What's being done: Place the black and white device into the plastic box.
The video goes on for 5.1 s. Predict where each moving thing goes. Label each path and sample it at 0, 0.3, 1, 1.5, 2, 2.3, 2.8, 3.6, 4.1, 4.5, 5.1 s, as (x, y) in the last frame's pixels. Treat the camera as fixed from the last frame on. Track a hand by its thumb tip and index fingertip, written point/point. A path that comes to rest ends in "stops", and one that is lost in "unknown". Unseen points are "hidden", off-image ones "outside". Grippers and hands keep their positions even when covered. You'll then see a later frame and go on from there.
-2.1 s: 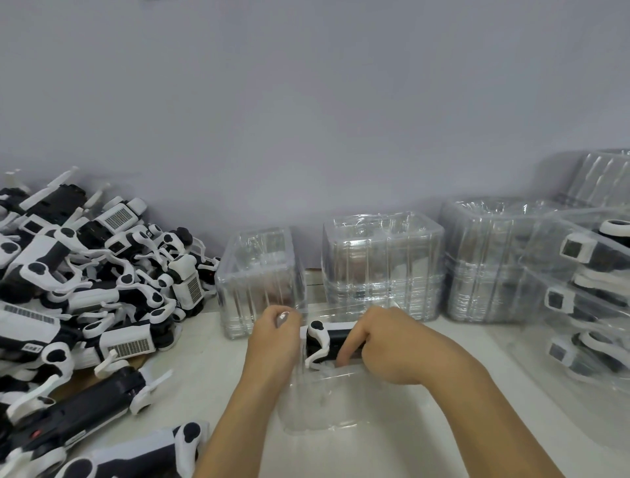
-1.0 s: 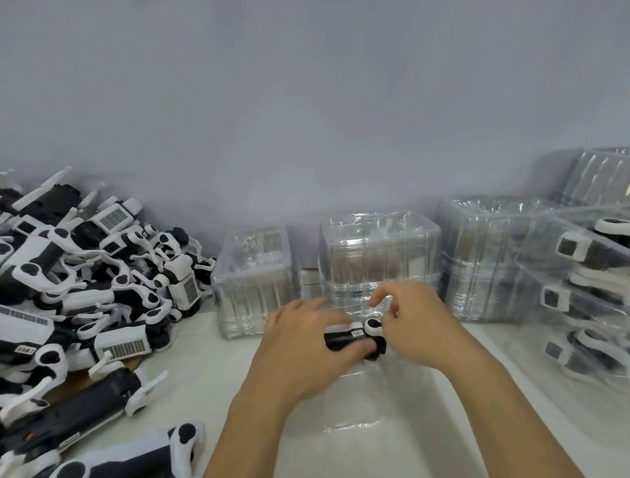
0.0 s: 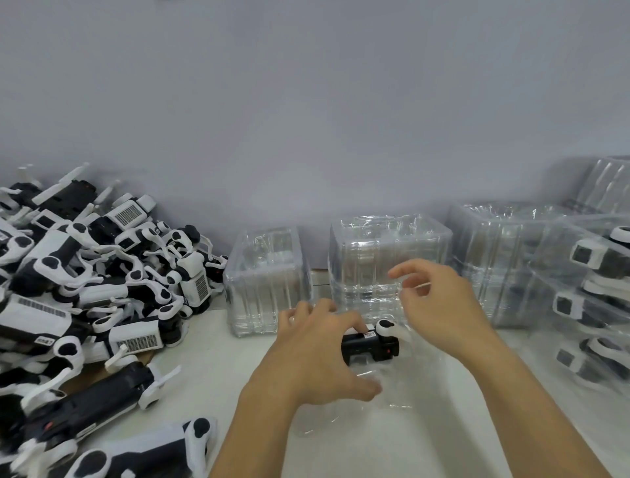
black and white robot dog device: (360, 346) (368, 294) (294, 239) (300, 238) (302, 239) (312, 244) (353, 265) (357, 263) (386, 345) (392, 355) (494, 345)
clear plastic tray: (356, 376) (380, 299) (276, 240) (284, 239) (285, 239) (295, 242) (338, 268) (371, 284) (385, 378) (385, 388) (475, 377)
left hand: (382, 389)/(370, 326) (374, 330)/(366, 290) (247, 246)/(300, 245) (258, 246)/(313, 245) (257, 246)/(310, 247) (275, 243)/(313, 250) (321, 261)/(336, 257) (378, 280)/(353, 255) (424, 406)/(398, 332) (324, 298)/(309, 322) (388, 338)/(404, 340)
right hand: (406, 287)/(384, 274) (490, 225)/(473, 204) (315, 281)/(319, 254) (319, 283)/(322, 258) (324, 282)/(326, 261) (337, 267)/(333, 268) (365, 236)/(365, 222) (430, 225)/(403, 233) (392, 292)/(404, 270) (381, 278)/(375, 263) (370, 274)/(354, 275)

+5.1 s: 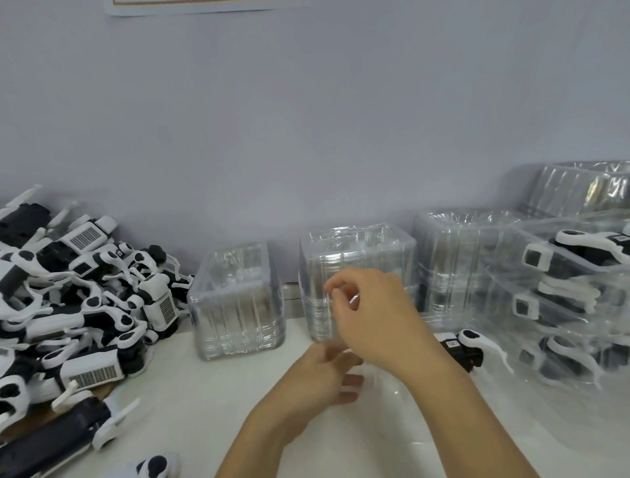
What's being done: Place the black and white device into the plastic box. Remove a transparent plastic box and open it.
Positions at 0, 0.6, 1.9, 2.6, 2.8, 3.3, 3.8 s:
black and white robot dog device: (455, 353) (529, 349) stops
clear plastic tray: (438, 386) (518, 376) stops
left hand: (357, 351)/(373, 352) (305, 346)/(326, 337) (248, 321)/(223, 274) (258, 321)/(230, 275) stops
right hand: (335, 288)/(320, 290) (319, 329)/(309, 314) (436, 316)/(430, 331) (366, 300)/(363, 242) (369, 312)/(376, 245) (380, 305)/(388, 241) (378, 293)/(382, 265)

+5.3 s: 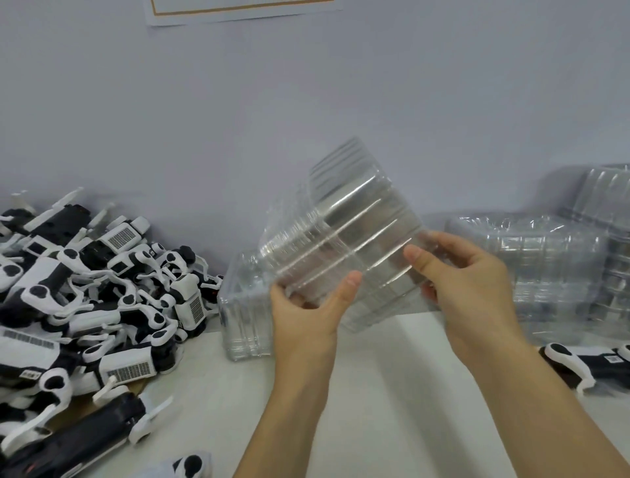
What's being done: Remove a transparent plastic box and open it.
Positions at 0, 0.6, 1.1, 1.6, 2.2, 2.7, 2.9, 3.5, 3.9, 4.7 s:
stack of clear plastic trays: (343, 241) (307, 249) (329, 286) (339, 290) (331, 288) (330, 286) (310, 297) (351, 298) (367, 301) (371, 308)
small stack of clear plastic trays: hidden hidden hidden hidden hidden hidden (385, 278) (477, 189) (474, 197) (448, 204)
left hand: (369, 275)/(314, 258) (322, 252)/(257, 253) (340, 282)/(279, 273) (337, 287)/(292, 277) (332, 286)/(285, 275) (334, 292)/(291, 282) (321, 287)/(279, 282) (320, 307)/(300, 296) (344, 317)/(336, 306) (376, 344)/(369, 321)
right hand: (399, 249)/(411, 236) (363, 235)/(376, 249) (352, 285)/(384, 290) (338, 302)/(382, 273) (330, 309)/(376, 250) (342, 314)/(379, 244) (364, 301)/(402, 234) (428, 220)/(531, 150) (424, 226)/(524, 161) (404, 236)/(496, 168)

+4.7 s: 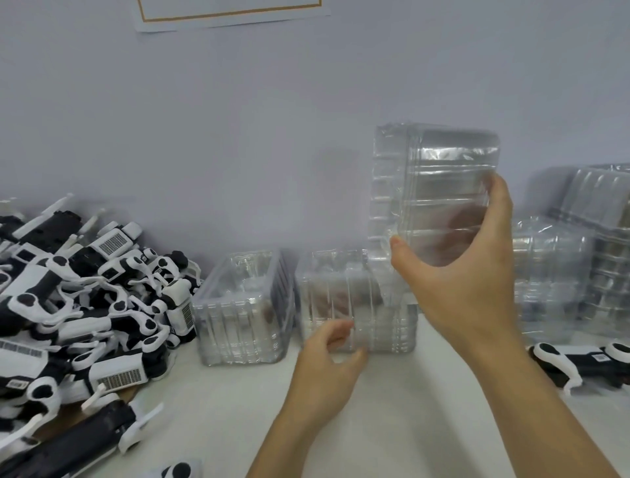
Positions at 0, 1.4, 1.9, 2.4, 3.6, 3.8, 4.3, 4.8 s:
small stack of clear plastic trays: (433, 207) (327, 277) (331, 278) (408, 235) (372, 228) stops
clear plastic tray: hidden (296, 279) (293, 278) (250, 256) (284, 281) (279, 289) (287, 336) (358, 424)
left hand: (367, 347)/(360, 324) (304, 247)/(318, 258) (281, 255)/(305, 254) (188, 258)/(213, 253) (225, 294)/(235, 291) (225, 308)/(242, 313) (247, 366)/(268, 366) (265, 418)/(268, 404)
right hand: (391, 240)/(480, 171) (336, 257)/(357, 210) (341, 254)/(352, 228) (438, 221)/(444, 204) (392, 282)/(380, 265) (371, 266)/(350, 283) (353, 325)/(363, 299) (442, 392)/(438, 348)

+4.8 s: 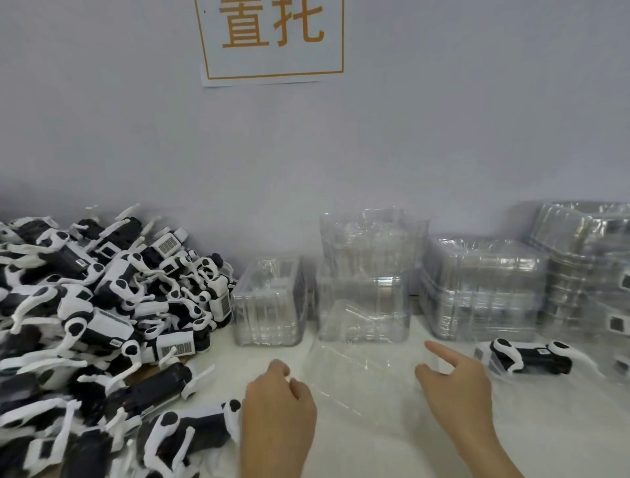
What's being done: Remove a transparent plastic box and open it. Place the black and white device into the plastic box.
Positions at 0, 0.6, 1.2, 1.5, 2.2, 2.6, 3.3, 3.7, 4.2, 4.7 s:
clear plastic tray: (356, 373) (354, 386) (354, 386) (354, 386) (354, 386) (359, 402) (348, 410) (343, 410) (340, 414) (340, 415)
black and white robot dog device: (192, 432) (175, 423) (245, 347) (256, 325) (398, 298) (373, 321) (350, 366) (343, 370) (339, 372) (339, 375)
left hand: (292, 374)/(293, 367) (244, 404)/(259, 382) (238, 336)/(261, 324) (231, 323)/(211, 322) (325, 358)/(332, 350) (334, 376)/(329, 412) (341, 396)/(315, 384) (305, 344)/(300, 337) (303, 348)/(311, 358) (302, 351)/(307, 353)
right hand: (419, 369)/(419, 337) (399, 364)/(401, 334) (409, 364)/(395, 328) (322, 366)/(330, 306) (403, 319)/(404, 295) (386, 338)/(380, 315) (363, 362)/(352, 338) (354, 366)/(344, 343) (350, 366)/(340, 343) (352, 368)/(343, 352)

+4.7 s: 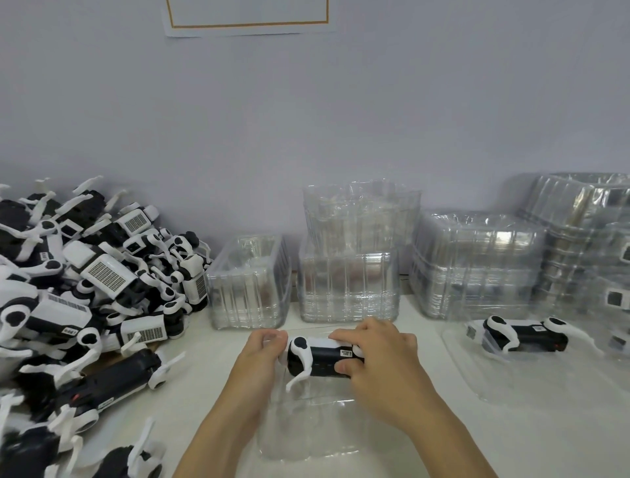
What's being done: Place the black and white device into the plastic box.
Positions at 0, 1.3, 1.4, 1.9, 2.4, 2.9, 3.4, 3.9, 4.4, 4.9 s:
black and white robot dog device: (323, 358) (311, 369) (312, 368) (328, 367) (331, 366) (332, 361) (328, 362) (321, 367) (328, 363) (326, 364)
left hand: (282, 333)/(288, 335) (281, 360)/(287, 336) (285, 352)/(287, 336) (290, 342)/(286, 321) (300, 342)/(297, 327) (298, 336)/(294, 322) (294, 330)/(295, 322) (283, 325)/(294, 323) (285, 331)/(295, 321) (299, 336)/(294, 321)
right hand: (337, 350)/(328, 334) (295, 362)/(300, 369) (293, 360)/(296, 365) (350, 348)/(344, 334) (374, 353)/(356, 339) (364, 344)/(367, 349) (312, 344)/(307, 323) (304, 351)/(289, 344) (362, 337)/(335, 339) (357, 354)/(323, 356)

